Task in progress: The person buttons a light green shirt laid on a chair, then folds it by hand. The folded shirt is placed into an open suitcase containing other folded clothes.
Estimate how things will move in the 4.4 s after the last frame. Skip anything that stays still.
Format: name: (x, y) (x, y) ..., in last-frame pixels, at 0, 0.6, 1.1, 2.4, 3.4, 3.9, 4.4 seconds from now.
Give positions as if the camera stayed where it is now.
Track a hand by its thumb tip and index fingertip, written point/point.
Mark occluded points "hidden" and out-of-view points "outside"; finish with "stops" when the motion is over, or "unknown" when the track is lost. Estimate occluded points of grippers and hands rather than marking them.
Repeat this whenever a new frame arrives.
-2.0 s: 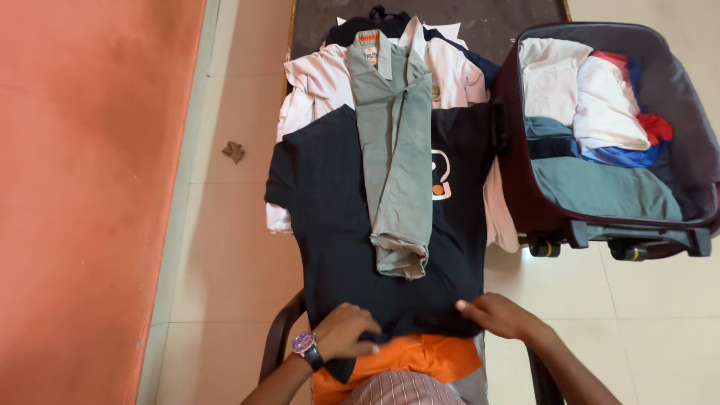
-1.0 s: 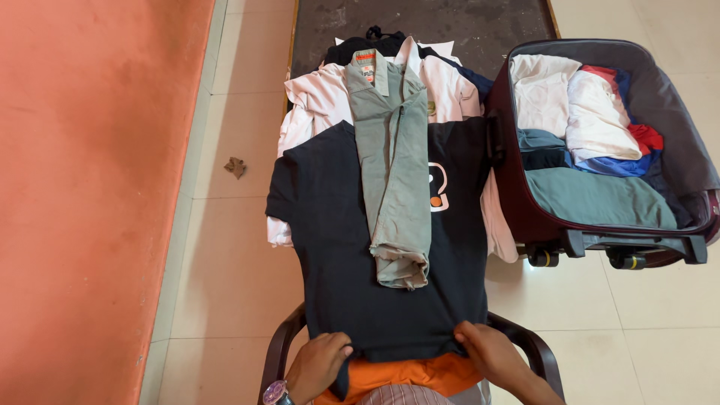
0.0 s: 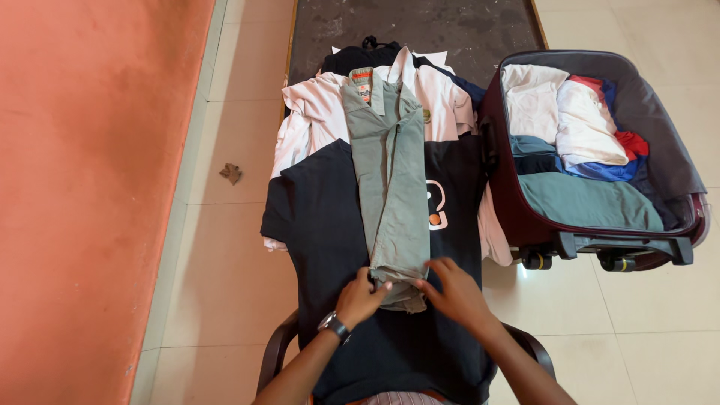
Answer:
left hand: (389, 286)/(372, 279) (397, 291)/(382, 269) (390, 282)/(384, 271) (396, 287)/(379, 267) (394, 292)/(381, 269) (381, 294)/(357, 265) (379, 265)/(354, 244)
right hand: (418, 282)/(427, 264) (407, 294)/(406, 253) (406, 298)/(398, 263) (402, 305)/(398, 263) (399, 302)/(397, 263) (388, 300)/(390, 272) (410, 285)/(412, 260)

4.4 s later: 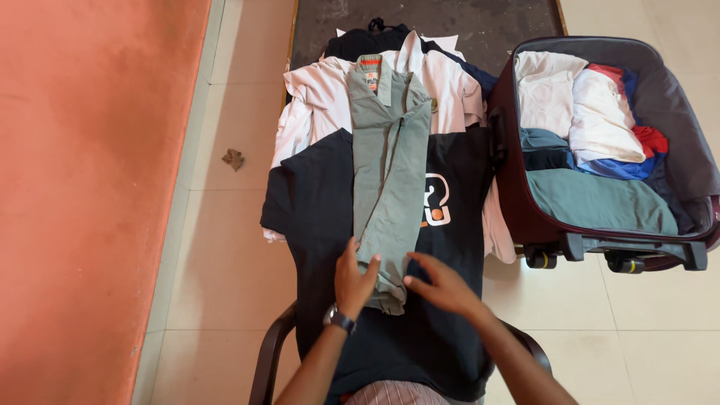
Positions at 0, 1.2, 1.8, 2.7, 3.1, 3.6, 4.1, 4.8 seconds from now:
light green button-up shirt: (389, 180) (398, 180) (409, 181) (409, 178) (411, 180) (410, 178) (410, 180) (408, 186)
left hand: (377, 258)/(352, 237) (423, 264)/(423, 243) (460, 301)/(464, 291) (397, 268)/(399, 244) (376, 251)/(370, 235) (399, 274)/(387, 252) (388, 270)/(389, 253) (352, 269)/(357, 255)
right hand: (408, 280)/(411, 254) (450, 234)/(457, 218) (446, 250)/(440, 228) (439, 255)/(448, 226) (437, 252)/(447, 224) (434, 253)/(443, 224) (433, 254)/(440, 226) (392, 192)/(408, 183)

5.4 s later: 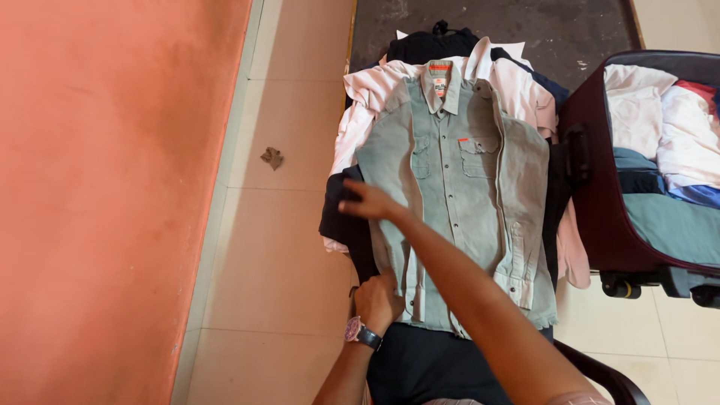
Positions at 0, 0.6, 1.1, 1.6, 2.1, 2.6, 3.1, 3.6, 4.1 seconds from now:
left hand: (396, 294)/(392, 286) (404, 292)/(387, 265) (423, 309)/(421, 284) (430, 286)/(427, 274) (445, 286)/(448, 280) (443, 279)/(429, 277) (437, 265)/(433, 265) (444, 269)/(435, 276) (440, 267)/(442, 277)
right hand: (341, 207)/(344, 180) (419, 305)/(410, 281) (432, 316)/(428, 294) (433, 301)/(427, 283) (440, 295)/(440, 282) (442, 282)/(438, 277) (446, 267)/(438, 266) (440, 276)/(434, 275) (445, 272)/(435, 273)

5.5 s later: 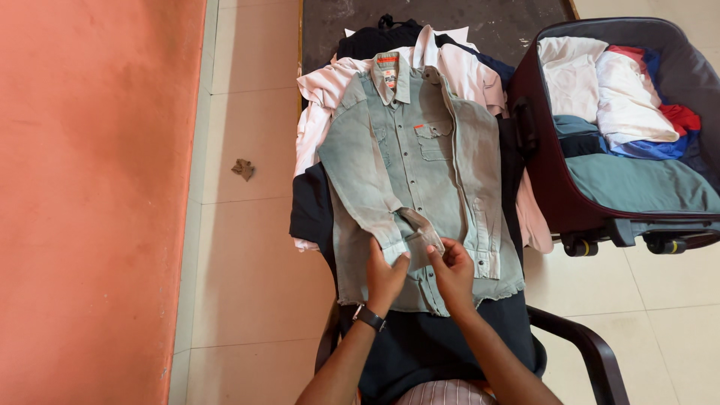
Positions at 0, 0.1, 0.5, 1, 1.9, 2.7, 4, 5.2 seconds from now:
left hand: (406, 252)/(388, 232) (400, 254)/(368, 225) (408, 252)/(402, 237) (411, 254)/(405, 243) (412, 262)/(407, 249) (405, 252)/(398, 242) (199, 178)/(202, 178) (309, 223)/(318, 222)
right hand: (431, 247)/(434, 241) (434, 246)/(435, 242) (418, 256)/(414, 252) (423, 256)/(426, 251) (416, 270)/(410, 265) (422, 262)/(415, 254) (416, 258)/(433, 219) (465, 260)/(446, 235)

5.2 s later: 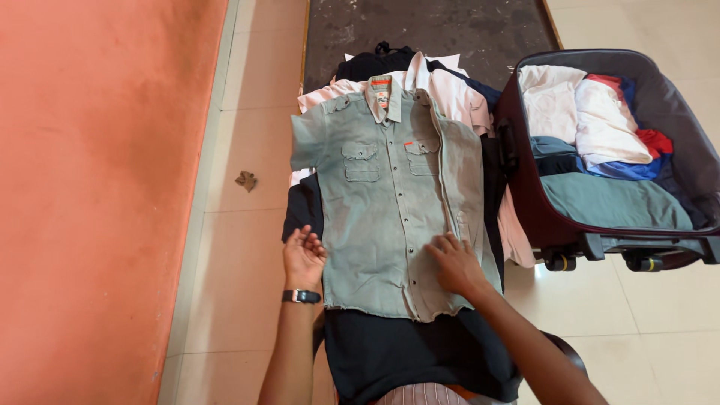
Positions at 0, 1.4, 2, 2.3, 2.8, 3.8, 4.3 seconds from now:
left hand: (297, 231)/(306, 230) (443, 264)/(450, 263) (474, 277)/(455, 258) (451, 274)/(443, 261) (444, 261)/(445, 260) (448, 256)/(449, 266) (445, 256)/(453, 263)
right hand: (445, 269)/(428, 244) (451, 270)/(457, 251) (455, 265)/(457, 248) (460, 263)/(452, 249) (450, 261)/(468, 241) (455, 254)/(454, 240) (459, 249)/(449, 241)

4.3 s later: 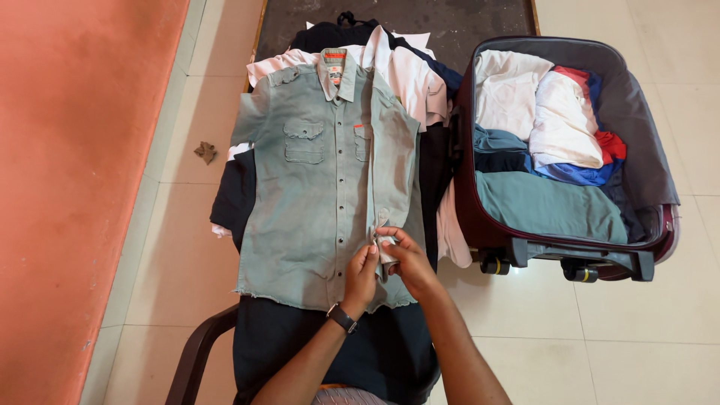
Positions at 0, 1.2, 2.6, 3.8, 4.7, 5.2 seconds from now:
left hand: (373, 248)/(383, 256) (375, 241)/(386, 256) (369, 252)/(382, 248) (374, 261)/(356, 225) (301, 309)/(321, 280) (297, 290)/(307, 283)
right hand: (385, 243)/(378, 233) (400, 231)/(394, 228) (380, 246)/(382, 232) (571, 219)/(586, 210) (390, 313)/(389, 267) (387, 294)/(390, 284)

